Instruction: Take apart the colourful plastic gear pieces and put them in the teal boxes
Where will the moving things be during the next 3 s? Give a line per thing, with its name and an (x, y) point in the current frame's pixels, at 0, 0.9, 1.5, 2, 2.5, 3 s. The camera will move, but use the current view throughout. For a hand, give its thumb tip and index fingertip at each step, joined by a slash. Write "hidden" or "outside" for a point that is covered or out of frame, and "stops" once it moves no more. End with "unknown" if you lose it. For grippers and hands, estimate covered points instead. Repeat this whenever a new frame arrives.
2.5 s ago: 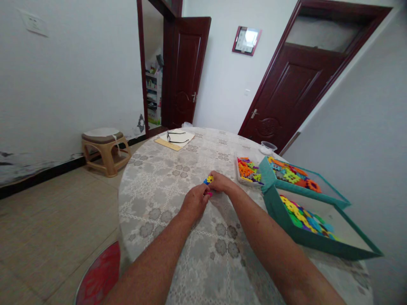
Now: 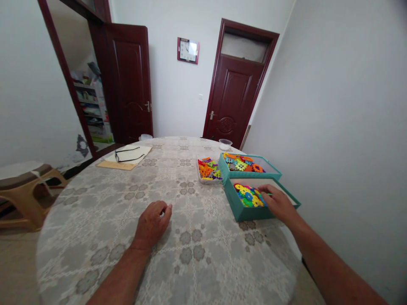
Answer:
dark teal box of round flower-shaped gears: (259, 200) (267, 204) (270, 209) stops
light teal striped box of gear pieces: (249, 169) (249, 169) (249, 169) (250, 170) (250, 170) (262, 161)
right hand: (262, 192)/(258, 190) (261, 219)/(264, 215) (270, 196)/(267, 190) (254, 177)/(252, 174) (249, 179)/(253, 179) (261, 169)/(267, 168)

